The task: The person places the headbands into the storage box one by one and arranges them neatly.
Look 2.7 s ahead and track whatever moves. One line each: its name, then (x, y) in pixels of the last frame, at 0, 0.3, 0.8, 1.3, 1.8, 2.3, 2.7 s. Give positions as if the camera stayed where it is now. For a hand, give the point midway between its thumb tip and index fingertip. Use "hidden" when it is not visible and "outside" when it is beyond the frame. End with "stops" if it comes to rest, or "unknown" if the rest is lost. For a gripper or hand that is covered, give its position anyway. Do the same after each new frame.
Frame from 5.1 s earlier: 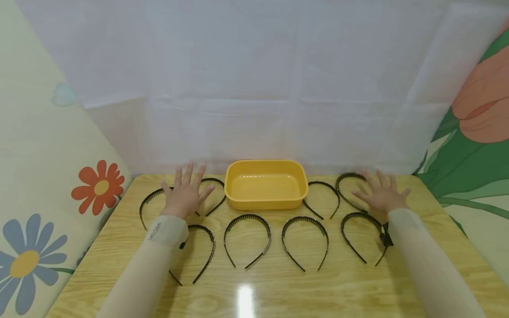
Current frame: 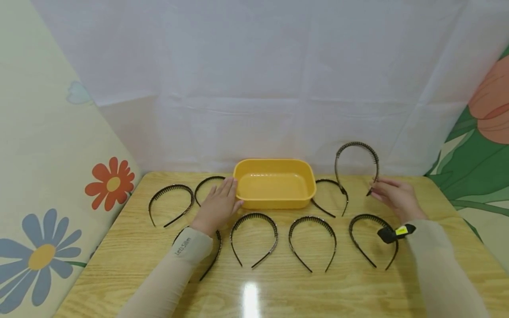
black toothed headband: (356, 165) (347, 161) (320, 162) (300, 163) (288, 164) (280, 166) (276, 168)
right hand: (353, 179) (344, 176) (320, 177) (302, 177) (292, 177) (283, 174) (280, 174)

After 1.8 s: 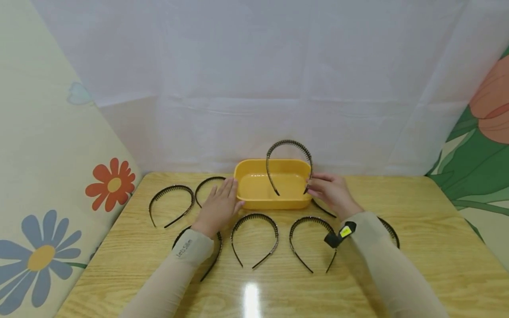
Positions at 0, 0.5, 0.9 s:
black toothed headband: (289, 164) (280, 166) (277, 168)
right hand: (293, 177) (284, 175) (280, 174)

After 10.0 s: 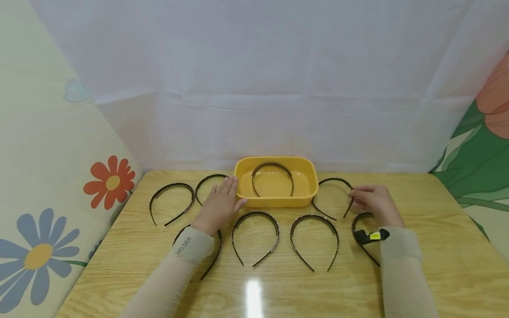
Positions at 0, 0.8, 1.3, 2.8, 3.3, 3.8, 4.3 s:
black toothed headband: (332, 196) (340, 187) (343, 178) (308, 173) (297, 170) (294, 174) (293, 176)
right hand: (333, 189) (342, 181) (345, 174) (310, 178) (298, 173) (292, 173) (289, 174)

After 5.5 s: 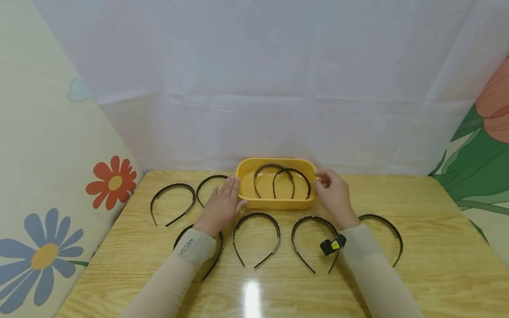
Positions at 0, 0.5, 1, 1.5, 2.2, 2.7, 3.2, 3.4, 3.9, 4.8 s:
black toothed headband: (379, 238) (379, 238) (379, 238) (379, 238) (379, 238) (379, 238) (377, 239) (377, 239) (375, 237) (367, 231)
right hand: (299, 177) (305, 190) (325, 194) (341, 197) (359, 207) (365, 214) (366, 217) (367, 218) (368, 217) (358, 208)

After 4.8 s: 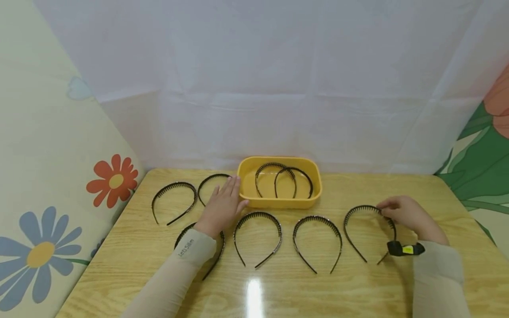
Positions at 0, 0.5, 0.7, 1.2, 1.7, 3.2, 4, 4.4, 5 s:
black toothed headband: (370, 231) (368, 221) (369, 215) (362, 202) (350, 196) (308, 178) (295, 176) stops
right hand: (361, 208) (363, 199) (365, 194) (363, 187) (353, 184) (312, 175) (298, 171) stops

